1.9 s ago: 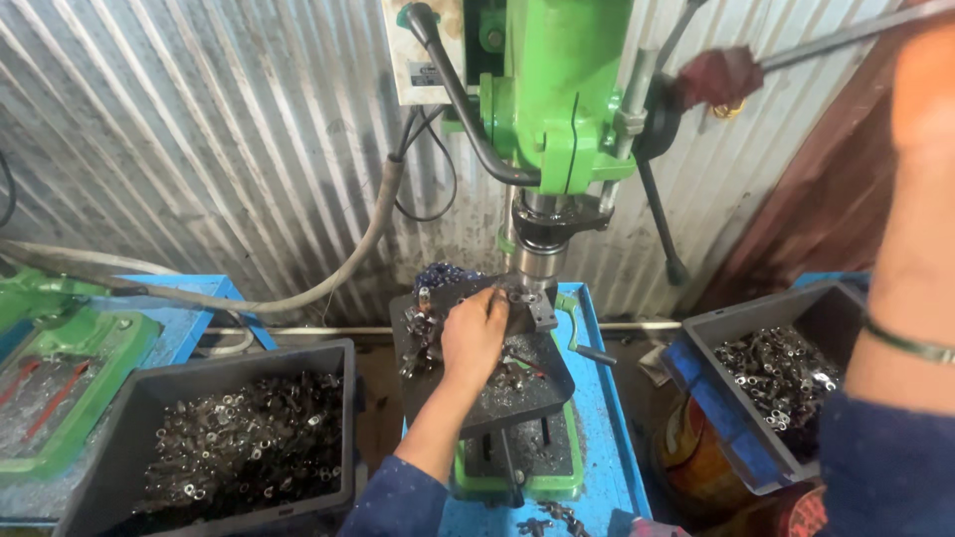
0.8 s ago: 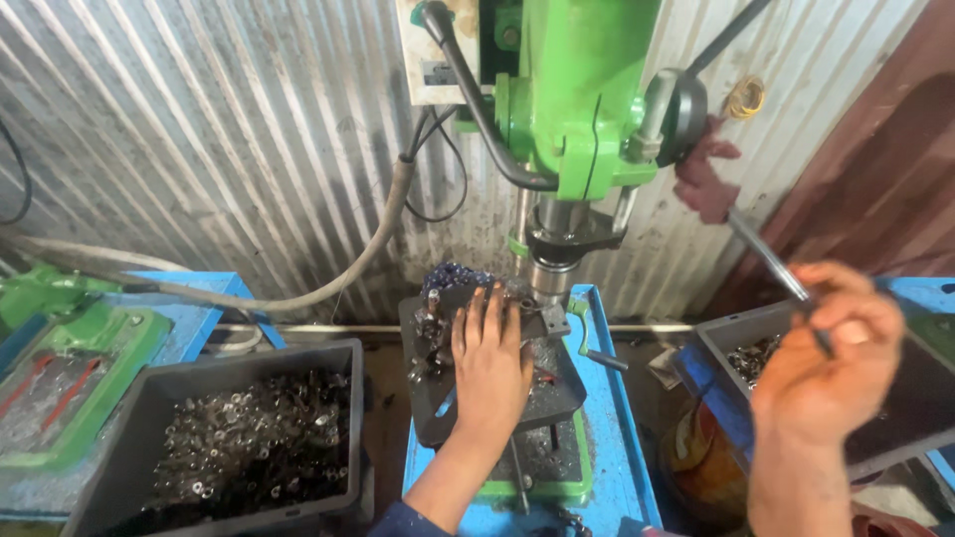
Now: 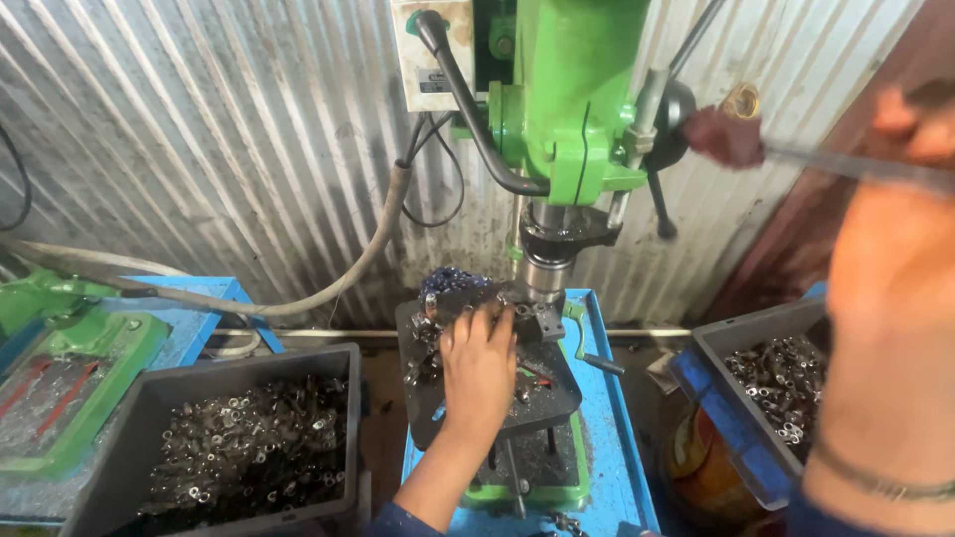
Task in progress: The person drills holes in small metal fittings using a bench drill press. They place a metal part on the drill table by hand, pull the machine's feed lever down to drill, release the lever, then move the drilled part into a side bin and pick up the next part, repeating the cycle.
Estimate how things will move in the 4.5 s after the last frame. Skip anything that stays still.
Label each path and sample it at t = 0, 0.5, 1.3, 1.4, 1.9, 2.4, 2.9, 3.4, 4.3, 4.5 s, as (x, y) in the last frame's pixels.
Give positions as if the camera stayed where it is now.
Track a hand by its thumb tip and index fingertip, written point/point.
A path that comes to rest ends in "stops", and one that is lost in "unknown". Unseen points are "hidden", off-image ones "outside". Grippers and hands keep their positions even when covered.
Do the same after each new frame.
drill press feed lever with red rag: (806, 158) (790, 68) (794, 74) (795, 74) (783, 78) (728, 248) (734, 245) (792, 63) (798, 118) (727, 242)
small metal fitting: (512, 309) (335, 308) hidden hidden hidden hidden hidden hidden hidden hidden
small metal fitting: hidden hidden (464, 303) (469, 315) (513, 305) stops
left hand: (514, 338)/(506, 308) (345, 328)/(327, 318) (480, 309)/(467, 303) (489, 318)/(478, 307) (522, 321)/(509, 304) (543, 371)/(503, 304) (540, 370)/(508, 306) (505, 291)/(500, 308) (522, 336)/(505, 300) (530, 356)/(505, 305)
right hand: (933, 167)/(895, 188) (909, 43)/(910, 69) (885, 34)/(907, 75) (891, 36)/(909, 74) (915, 51)/(913, 76) (783, 352)/(770, 336) (799, 345)/(776, 337) outside (909, 194)/(908, 193) (832, 342)/(799, 344)

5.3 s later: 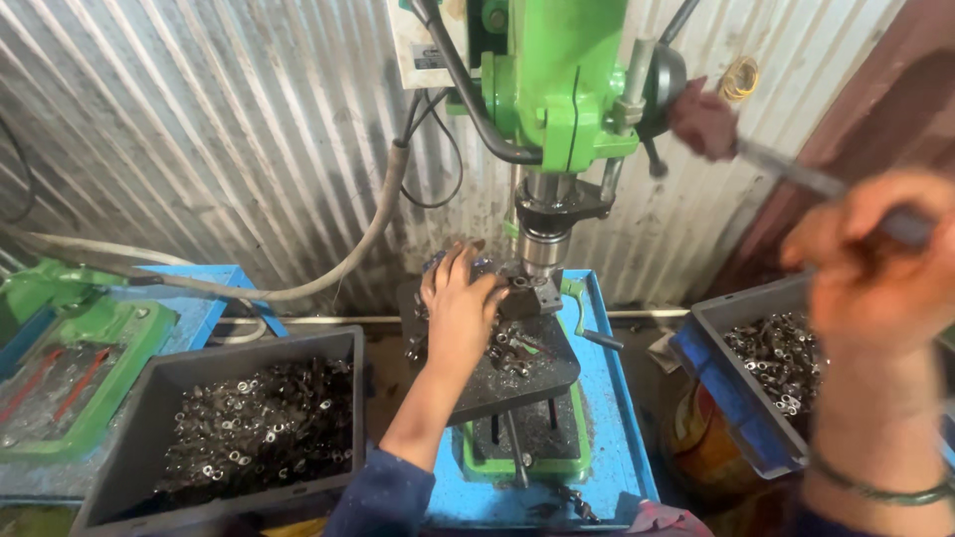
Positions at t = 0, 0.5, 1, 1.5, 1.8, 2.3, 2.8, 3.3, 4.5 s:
drill press feed lever with red rag: (768, 160) (788, 65) (791, 65) (784, 68) (781, 72) (718, 219) (716, 223) (788, 59) (789, 56)
small metal fitting: (513, 279) (305, 319) hidden hidden hidden hidden hidden hidden hidden
small metal fitting: hidden hidden (461, 328) (499, 280) (512, 287) (510, 279) (512, 281) (520, 279) (514, 288)
left hand: (507, 297)/(500, 283) (416, 316)/(375, 301) (472, 332)/(468, 333) (513, 293)/(507, 274) (517, 299)/(508, 280) (535, 345)/(501, 281) (513, 344)/(491, 279) (507, 274)/(504, 286) (510, 311)/(505, 291)
right hand: (946, 234)/(856, 241) outside/(909, 99) outside/(917, 107) outside/(949, 109) outside (804, 311)/(772, 318) (793, 322)/(762, 317) (924, 84)/(945, 72) outside/(922, 90)

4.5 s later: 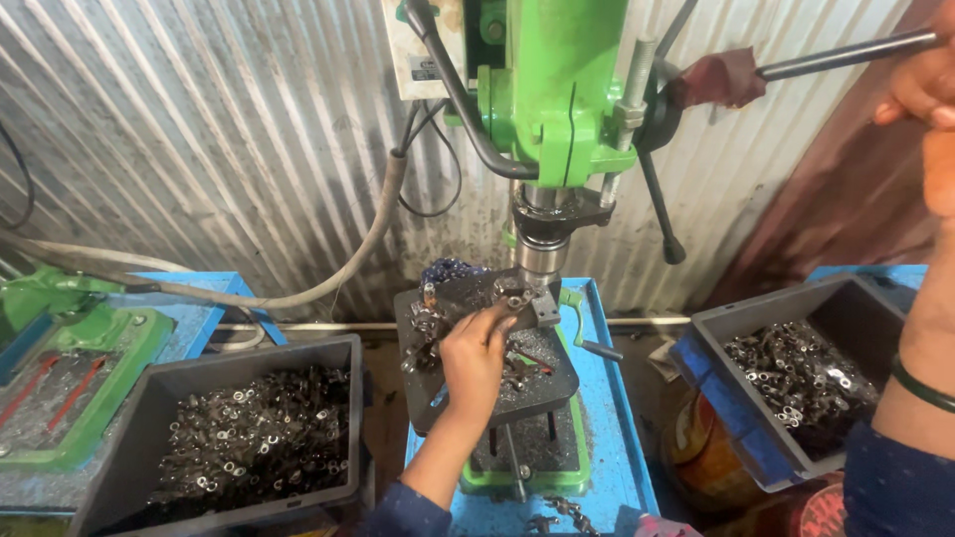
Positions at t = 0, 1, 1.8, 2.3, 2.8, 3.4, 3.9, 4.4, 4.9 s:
drill press feed lever with red rag: (788, 67) (713, 238) (790, 79) (787, 82) (791, 86) (721, 232) (713, 239) (786, 26) (783, 11)
small metal fitting: (512, 298) (507, 292) (283, 325) hidden hidden hidden hidden hidden hidden
small metal fitting: hidden hidden hidden (452, 313) (512, 299) stops
left hand: (508, 321)/(503, 300) (490, 317)/(479, 287) (412, 314)/(381, 293) (477, 323)/(466, 313) (515, 313)/(501, 291) (523, 309)/(487, 277) (493, 291)/(449, 263) (501, 288)/(503, 300) (508, 311)/(500, 295)
right hand: outside/(922, 103) (785, 338)/(756, 334) (915, 89)/(914, 103) (919, 101)/(905, 117) (942, 100)/(911, 117) (832, 330)/(789, 324) (793, 339)/(757, 333) outside/(909, 50) outside/(920, 13)

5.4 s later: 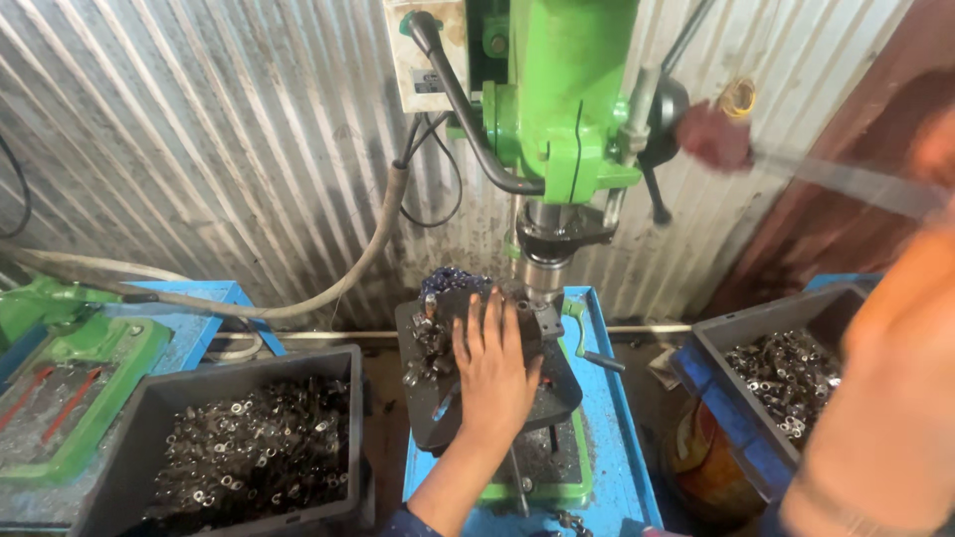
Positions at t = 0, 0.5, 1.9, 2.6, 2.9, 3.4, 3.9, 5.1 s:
drill press feed lever with red rag: (791, 169) (725, 250) (790, 62) (783, 69) (782, 69) (786, 120) (729, 241) (792, 42)
left hand: (539, 357)/(506, 300) (536, 363)/(503, 299) (432, 314)/(413, 310) (504, 327)/(494, 307) (517, 320)/(500, 299) (526, 351)/(505, 297) (538, 369)/(506, 301) (508, 326)/(502, 313)
right hand: (921, 195)/(892, 203) (799, 364)/(796, 337) (872, 46)/(843, 71) (893, 58)/(865, 90) (893, 60)/(866, 95) (895, 162)/(854, 195) (828, 347)/(794, 372) (885, 38)/(859, 81)

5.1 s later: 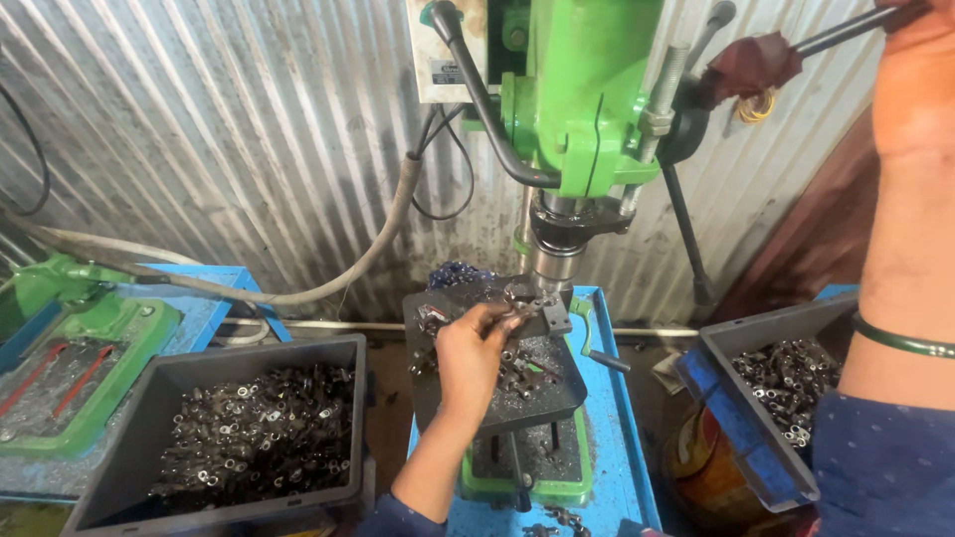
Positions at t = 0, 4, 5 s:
drill press feed lever with red rag: (816, 43) (815, 101) (796, 194)
left hand: (515, 321)/(509, 308) (539, 335)/(522, 290) (518, 324)/(499, 300)
right hand: (913, 42)/(884, 86) (890, 255)/(842, 269) (905, 263)/(860, 272)

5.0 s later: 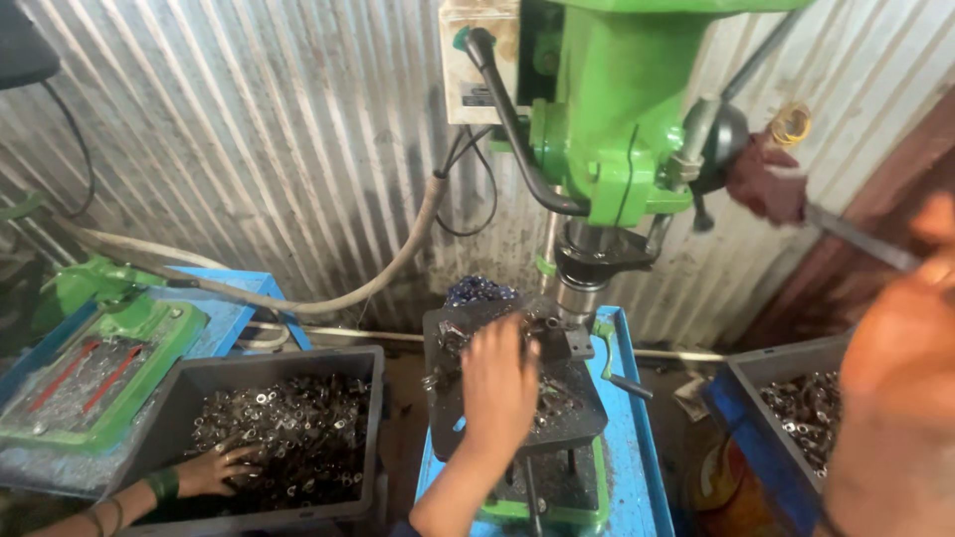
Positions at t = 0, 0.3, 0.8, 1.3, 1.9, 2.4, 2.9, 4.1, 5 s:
drill press feed lever with red rag: (836, 225) (850, 147) (855, 126) (852, 128) (772, 273) (803, 256) (858, 75) (858, 84) (856, 86)
small metal fitting: (546, 321) (544, 318) (540, 327) (543, 324) (544, 324) (543, 323) (471, 323) hidden hidden
small metal fitting: hidden hidden hidden hidden hidden hidden hidden (407, 324) (547, 322)
left hand: (537, 345)/(518, 319) (537, 313)/(531, 323) (530, 342)/(525, 326) (538, 346)/(535, 324) (557, 375)/(538, 322) (531, 350)/(533, 327) (459, 331)/(469, 319) (422, 314)/(425, 313) (547, 329)/(536, 317)
right hand: outside/(905, 310) outside/(930, 163) outside/(946, 152) outside (852, 387)/(823, 386) (933, 372)/(881, 352) outside/(934, 90) outside/(917, 113) outside/(921, 117)

